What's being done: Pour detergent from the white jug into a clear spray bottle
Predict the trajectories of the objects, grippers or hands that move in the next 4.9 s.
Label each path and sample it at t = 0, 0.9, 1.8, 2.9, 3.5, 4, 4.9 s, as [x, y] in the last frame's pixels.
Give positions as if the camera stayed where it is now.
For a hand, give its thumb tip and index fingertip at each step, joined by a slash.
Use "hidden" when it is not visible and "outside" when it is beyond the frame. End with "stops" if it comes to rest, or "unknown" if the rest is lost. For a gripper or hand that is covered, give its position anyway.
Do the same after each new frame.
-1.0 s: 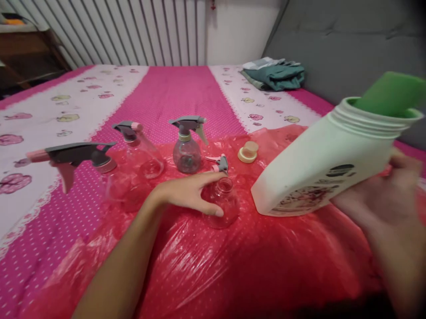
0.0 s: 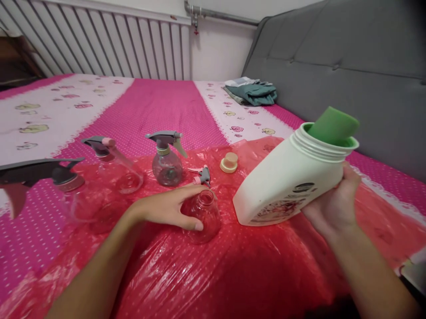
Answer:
white detergent jug with green spout: [293, 177] [291, 177] [306, 165] [309, 169] [299, 162] [301, 162] [303, 167]
left hand: [204, 231]/[215, 201] [205, 229]/[215, 198] [212, 219]/[213, 191] [212, 222]/[216, 196] [204, 220]/[215, 192] [205, 222]/[217, 194] [206, 222]/[224, 195]
right hand: [343, 159]/[305, 161] [354, 162]/[313, 157] [367, 159]/[317, 156] [383, 164]/[314, 160] [355, 156]/[314, 160] [357, 156]/[317, 156] [370, 164]/[316, 159]

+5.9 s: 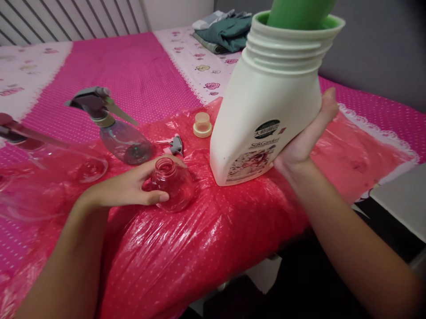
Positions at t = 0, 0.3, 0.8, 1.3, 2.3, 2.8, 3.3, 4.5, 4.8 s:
right hand: [339, 86]/[276, 96] [345, 83]/[276, 90] [339, 85]/[274, 89] [335, 91]/[276, 86] [336, 90]/[277, 87] [333, 91]/[276, 87] [337, 91]/[277, 85] [340, 87]/[274, 86] [340, 86]/[273, 85]

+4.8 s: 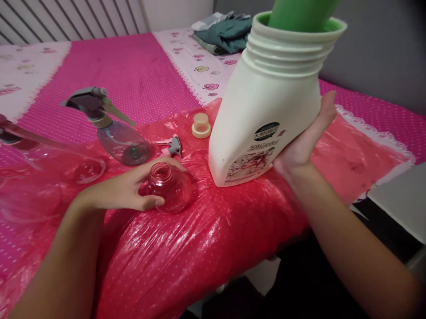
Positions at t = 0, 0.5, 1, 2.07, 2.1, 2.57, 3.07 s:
white detergent jug with green spout: [266, 112] [265, 111] [266, 112] [266, 112] [265, 112] [252, 128] [243, 141]
clear pink bottle without spray head: [169, 187] [169, 187] [170, 187] [170, 187] [170, 187] [171, 191] [168, 197]
left hand: [167, 201]/[185, 170] [167, 199]/[185, 171] [167, 199]/[185, 170] [167, 199]/[184, 172] [167, 199]/[184, 172] [159, 207]/[183, 177] [157, 215]/[185, 180]
right hand: [338, 88]/[272, 87] [340, 88]/[276, 90] [333, 97]/[273, 86] [342, 89]/[275, 88] [338, 92]/[275, 89] [320, 96]/[268, 97] [315, 102]/[264, 105]

